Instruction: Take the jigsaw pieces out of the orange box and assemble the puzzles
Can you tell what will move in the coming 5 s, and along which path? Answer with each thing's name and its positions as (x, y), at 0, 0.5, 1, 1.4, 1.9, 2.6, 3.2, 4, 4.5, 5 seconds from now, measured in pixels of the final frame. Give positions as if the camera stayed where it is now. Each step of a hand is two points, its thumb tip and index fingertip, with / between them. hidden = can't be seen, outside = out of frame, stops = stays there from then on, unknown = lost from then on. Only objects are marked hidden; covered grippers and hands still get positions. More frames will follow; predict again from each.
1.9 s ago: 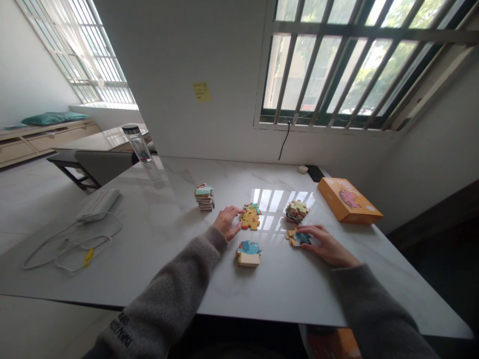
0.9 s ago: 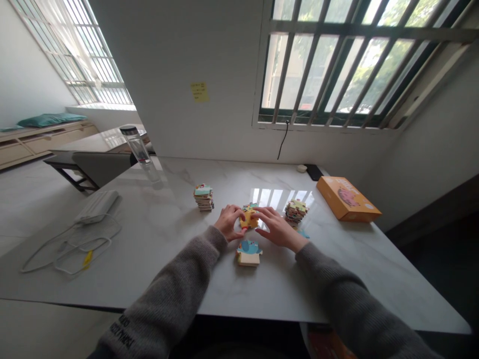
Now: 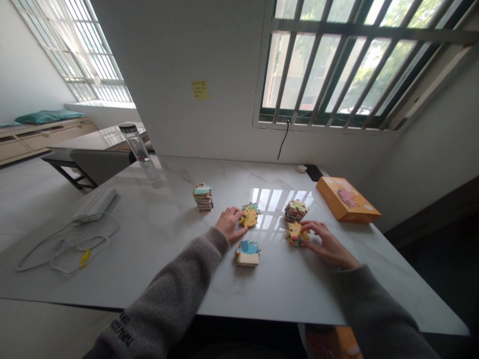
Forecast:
yellow jigsaw piece with green patch: (249, 216) (248, 216) (253, 223) (253, 236) (248, 251) stops
orange multicoloured jigsaw piece: hidden hidden hidden (250, 214) (250, 214) (249, 214) (259, 233) (298, 234) stops
left hand: (245, 229)/(245, 218) (243, 227)/(244, 216) (246, 238)/(251, 222) (240, 226)/(244, 213) (237, 220)/(241, 212) (246, 226)/(245, 215) (252, 242)/(257, 229) (244, 227)/(250, 216) (242, 222)/(243, 214) (243, 224)/(245, 213)
right hand: (304, 240)/(301, 234) (307, 239)/(301, 237) (263, 237)/(259, 219) (258, 248)/(256, 228) (256, 263)/(252, 247) (259, 251)/(255, 234) (266, 244)/(261, 229) (306, 244)/(300, 235) (308, 240)/(302, 236) (288, 235)/(282, 231)

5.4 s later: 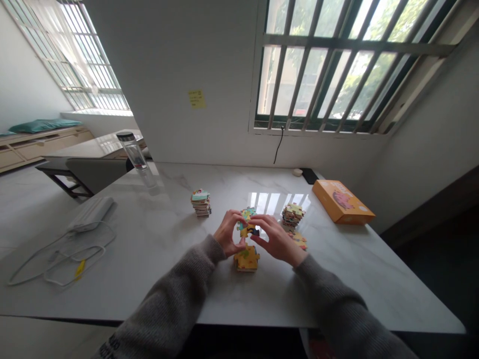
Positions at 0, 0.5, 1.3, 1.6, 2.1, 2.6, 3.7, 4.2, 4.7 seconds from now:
teal, orange and dark jigsaw piece: (250, 229) (264, 232) (295, 241) (298, 242) (298, 242) (298, 242) (298, 242) (298, 242) hidden
green and yellow jigsaw piece: (247, 214) (247, 214) (247, 214) (247, 217) (251, 231) (246, 252) stops
yellow, teal and grey jigsaw piece: hidden hidden hidden hidden hidden (247, 217) (250, 220) (257, 237) (289, 238)
left hand: (241, 239)/(246, 226) (238, 228)/(243, 220) (244, 226)/(244, 215) (245, 226)/(244, 212) (247, 243)/(254, 221) (240, 225)/(243, 215) (244, 231)/(245, 219) (250, 246)/(251, 234) (248, 236)/(252, 220)
right hand: (253, 237)/(248, 224) (270, 239)/(264, 228) (300, 246)/(293, 238) (288, 245)/(280, 233) (258, 242)/(253, 231) (254, 264)/(251, 251) (269, 240)/(268, 229) (266, 246)/(264, 238) (297, 245)/(294, 236)

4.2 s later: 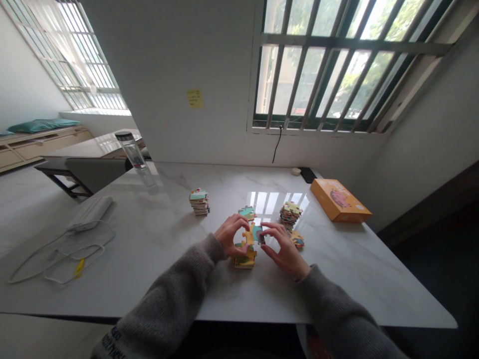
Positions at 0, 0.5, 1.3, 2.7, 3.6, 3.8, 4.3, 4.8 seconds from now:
yellow, teal and grey jigsaw piece: (254, 235) (286, 236) (292, 238) stops
teal and green jigsaw piece: (246, 211) (246, 211) (246, 211) (247, 249) (244, 252) (244, 252) (244, 252) hidden
teal jigsaw piece with red and yellow stripes: hidden hidden hidden (248, 212) (248, 212) (248, 212) (245, 211) (245, 249)
left hand: (247, 244)/(249, 233) (245, 235)/(249, 219) (242, 224)/(242, 212) (244, 229)/(247, 220) (242, 224)/(242, 217) (246, 222)/(245, 212) (246, 218)/(242, 209) (241, 258)/(243, 248)
right hand: (263, 244)/(261, 236) (294, 243)/(291, 234) (308, 241)/(303, 235) (256, 257)/(256, 244) (257, 272)/(254, 235) (254, 275)/(255, 233) (261, 263)/(261, 231) (264, 255)/(258, 237)

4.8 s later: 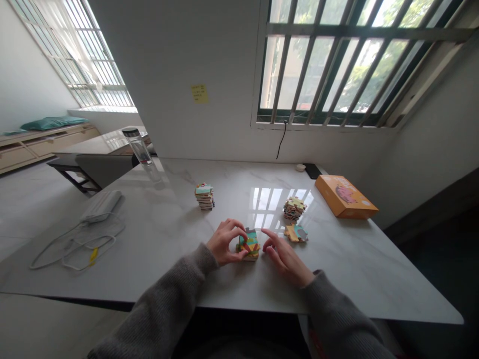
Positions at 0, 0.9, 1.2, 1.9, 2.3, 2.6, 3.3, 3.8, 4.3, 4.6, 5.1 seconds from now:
yellow, teal and grey jigsaw piece: (296, 232) (296, 232) (296, 232) (296, 232) (296, 232) (296, 232) (296, 232) (296, 232) (305, 233) (310, 232) (309, 233)
teal jigsaw piece with red and yellow stripes: (249, 242) (248, 245) (248, 244) (241, 242) (208, 234) (194, 231) (190, 229) stops
short stack of straight-edged jigsaw pieces: (249, 251) (249, 251) (249, 250) (241, 248) (207, 240) (193, 235) (190, 235) (183, 232) stops
left hand: (245, 251)/(247, 241) (237, 256)/(237, 241) (238, 252)/(239, 245) (219, 251)/(215, 233) (201, 254)/(191, 224) (194, 244)/(182, 216) (200, 239)/(199, 220) (238, 253)/(244, 234) (234, 250)/(234, 232) (235, 248)/(234, 229) (240, 212)/(232, 200)
right hand: (268, 247)/(262, 231) (266, 256)/(263, 248) (264, 246)/(260, 246) (252, 255)/(253, 247) (220, 243)/(221, 238) (206, 238)/(209, 232) (211, 246)/(212, 236) (246, 254)/(244, 235) (266, 247)/(267, 230) (269, 244)/(272, 227) (256, 216)/(261, 205)

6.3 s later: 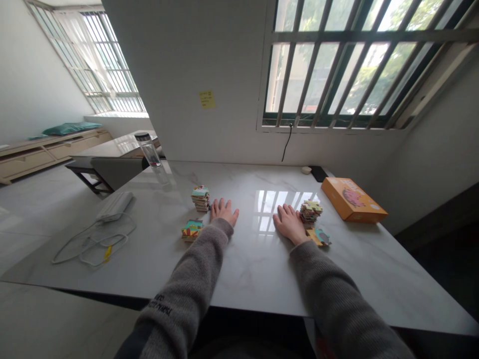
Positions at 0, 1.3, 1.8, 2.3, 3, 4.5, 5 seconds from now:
teal jigsaw piece with red and yellow stripes: (192, 228) hidden (194, 229) (214, 231) (259, 204) (248, 237) (253, 258)
short stack of straight-edged jigsaw pieces: (192, 232) (192, 232) (193, 234) (213, 235) (259, 207) stops
left hand: (237, 210)/(229, 201) (218, 232)/(222, 228) (189, 242)/(194, 229) (211, 242)/(214, 230) (256, 215)/(259, 203) (242, 247)/(245, 235) (248, 267)/(252, 249)
right hand: (276, 215)/(278, 207) (264, 225)/(267, 213) (264, 226)/(265, 213) (264, 227)/(266, 213) (270, 216)/(274, 204) (268, 213)/(268, 200) (265, 209)/(264, 204)

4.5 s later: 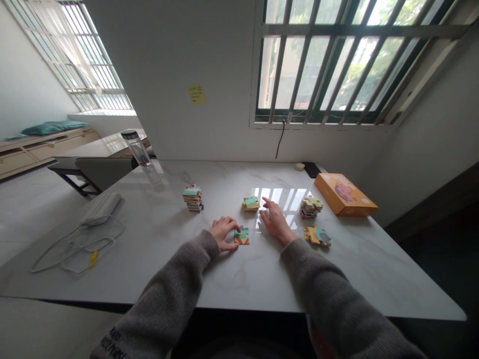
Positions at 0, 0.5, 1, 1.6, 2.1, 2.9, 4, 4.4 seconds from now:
teal and green jigsaw piece: (251, 201) (251, 201) (251, 201) (249, 201) (252, 208) (250, 208) (252, 209) (253, 212)
teal jigsaw piece with red and yellow stripes: (242, 235) (247, 256) stops
short stack of straight-edged jigsaw pieces: (251, 204) (251, 204) (251, 204) (249, 204) (251, 207) (249, 206) (244, 204) (241, 206)
left hand: (236, 245)/(239, 233) (242, 266)/(246, 247) (241, 224)/(242, 218) (250, 207)/(246, 197) (252, 216)/(251, 202) (251, 215)/(249, 198) (247, 213)/(242, 192) (244, 216)/(240, 194)
right hand: (262, 211)/(262, 198) (259, 207)/(257, 202) (255, 204)/(255, 194) (257, 205)/(255, 203) (255, 214)/(253, 199) (251, 215)/(249, 198) (258, 211)/(256, 205) (261, 213)/(258, 208)

